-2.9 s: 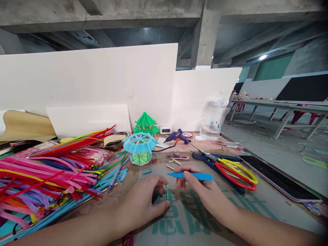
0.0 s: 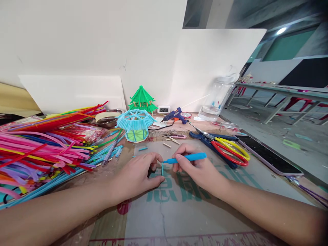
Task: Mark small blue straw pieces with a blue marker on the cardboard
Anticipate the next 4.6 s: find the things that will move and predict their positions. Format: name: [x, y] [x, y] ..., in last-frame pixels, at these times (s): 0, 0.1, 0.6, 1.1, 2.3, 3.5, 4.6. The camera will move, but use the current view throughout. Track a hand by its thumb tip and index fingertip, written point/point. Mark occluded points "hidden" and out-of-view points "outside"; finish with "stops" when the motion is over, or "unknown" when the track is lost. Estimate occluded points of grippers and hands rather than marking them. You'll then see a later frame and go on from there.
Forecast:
blue marker: [186, 159] [184, 159] [185, 159] [184, 159] [184, 161] [185, 160] [189, 153]
short blue-colored stick: [162, 169] [162, 169] [162, 170] [162, 169] [162, 170] [162, 170] [152, 161]
left hand: [162, 179]/[159, 167] [162, 179]/[158, 167] [162, 178]/[159, 167] [162, 178]/[157, 168] [162, 178]/[157, 169] [162, 178]/[159, 166] [138, 134]/[132, 141]
right hand: [174, 154]/[176, 161] [173, 155]/[176, 161] [173, 155]/[176, 161] [173, 155]/[177, 161] [172, 158]/[175, 163] [173, 157]/[177, 164] [178, 146]/[181, 155]

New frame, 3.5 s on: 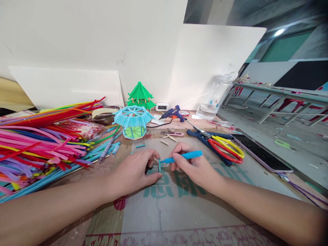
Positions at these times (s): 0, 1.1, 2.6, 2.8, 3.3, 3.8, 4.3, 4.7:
blue marker: [182, 157] [186, 150] [185, 150] [185, 150] [183, 150] [186, 147] [195, 138] [195, 139]
short blue-colored stick: [159, 166] [150, 158] [150, 158] [150, 158] [150, 158] [150, 158] hidden hidden
short pale stick: [165, 142] [165, 142] [165, 142] [165, 142] [165, 142] [165, 142] [165, 142] [163, 150]
left hand: [159, 174]/[157, 163] [136, 131]/[130, 137] [127, 133]/[125, 137] [123, 135]/[122, 136] [126, 132]/[125, 138] [130, 144]/[127, 147] [163, 149]/[160, 146] [168, 142]/[166, 145]
right hand: [171, 154]/[175, 160] [176, 143]/[178, 152] [176, 143]/[177, 151] [175, 143]/[176, 152] [174, 143]/[175, 152] [178, 141]/[179, 150] [187, 131]/[186, 138] [188, 131]/[188, 138]

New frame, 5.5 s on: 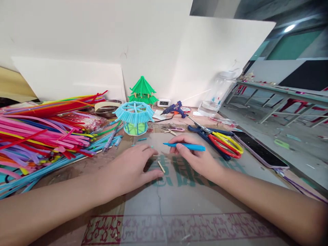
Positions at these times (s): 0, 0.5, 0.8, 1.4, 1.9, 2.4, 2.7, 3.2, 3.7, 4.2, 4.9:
blue marker: [185, 146] [185, 147] [183, 147] [182, 153] [181, 154] [182, 155] [181, 153] [181, 155] [180, 158] stops
left hand: [163, 172]/[158, 158] [163, 175]/[152, 166] [162, 170]/[156, 162] [163, 169]/[156, 159] [163, 168]/[156, 160] [163, 169]/[155, 160] [163, 169]/[156, 161] [163, 168]/[155, 160] [162, 169]/[155, 160] [157, 159]/[159, 162] [156, 160]/[159, 163]
right hand: [176, 144]/[170, 144] [175, 144]/[170, 145] [175, 144]/[170, 147] [171, 152]/[173, 155] [170, 154]/[173, 158] [170, 153]/[173, 156] [170, 153]/[172, 155] [170, 155]/[172, 158] [168, 159]/[172, 162] stops

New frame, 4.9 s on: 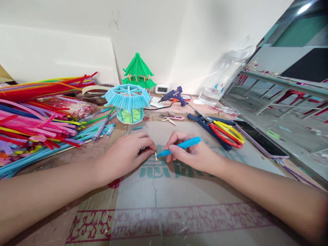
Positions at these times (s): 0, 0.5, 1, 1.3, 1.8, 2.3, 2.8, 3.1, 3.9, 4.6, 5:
left hand: [152, 150]/[155, 153] [152, 150]/[154, 153] [152, 150]/[154, 153] [152, 150]/[154, 153] [152, 151]/[152, 154] [152, 151]/[152, 154] [152, 151]/[153, 154] [152, 151]/[153, 154] [151, 150]/[151, 153] [155, 159]/[151, 151] [155, 159]/[151, 151]
right hand: [166, 148]/[170, 151] [165, 153]/[169, 155] [165, 155]/[170, 154] [167, 149]/[170, 151] [165, 151]/[169, 153] [165, 151]/[169, 153] [164, 156]/[169, 156] [165, 150]/[168, 152] [165, 146]/[168, 148] [164, 147]/[167, 149] [164, 144]/[166, 146]

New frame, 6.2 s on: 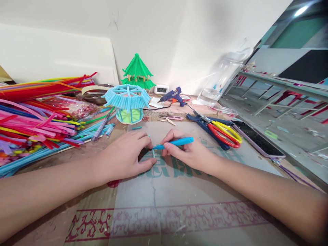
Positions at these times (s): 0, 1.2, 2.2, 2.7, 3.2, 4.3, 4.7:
blue marker: [174, 143] [175, 145] [175, 148] [175, 150] [175, 150] [176, 147] [177, 142]
left hand: [155, 159]/[148, 153] [153, 148]/[151, 150] [153, 148]/[151, 150] [153, 148]/[151, 151] [152, 148]/[150, 151] [154, 160]/[150, 151] [158, 160]/[153, 151]
right hand: [162, 145]/[165, 147] [163, 146]/[166, 149] [163, 150]/[166, 152] [164, 153]/[167, 154] [163, 153]/[166, 154] [164, 148]/[167, 151] [166, 141]/[169, 144]

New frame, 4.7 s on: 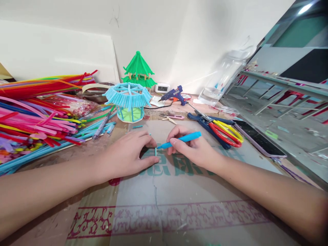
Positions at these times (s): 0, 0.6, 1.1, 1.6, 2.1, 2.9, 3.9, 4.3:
blue marker: [179, 141] [176, 141] [176, 145] [176, 145] [175, 144] [176, 146] [176, 148] [176, 149]
left hand: [159, 159]/[154, 150] [157, 159]/[152, 149] [158, 159]/[151, 150] [157, 159]/[151, 151] [156, 158]/[150, 151] [155, 147]/[150, 151] stops
right hand: [168, 140]/[170, 143] [165, 143]/[168, 144] [164, 147]/[169, 148] [164, 146]/[168, 147] [165, 146]/[168, 147] [163, 149]/[168, 150] [163, 152]/[168, 152] [164, 151]/[169, 153]

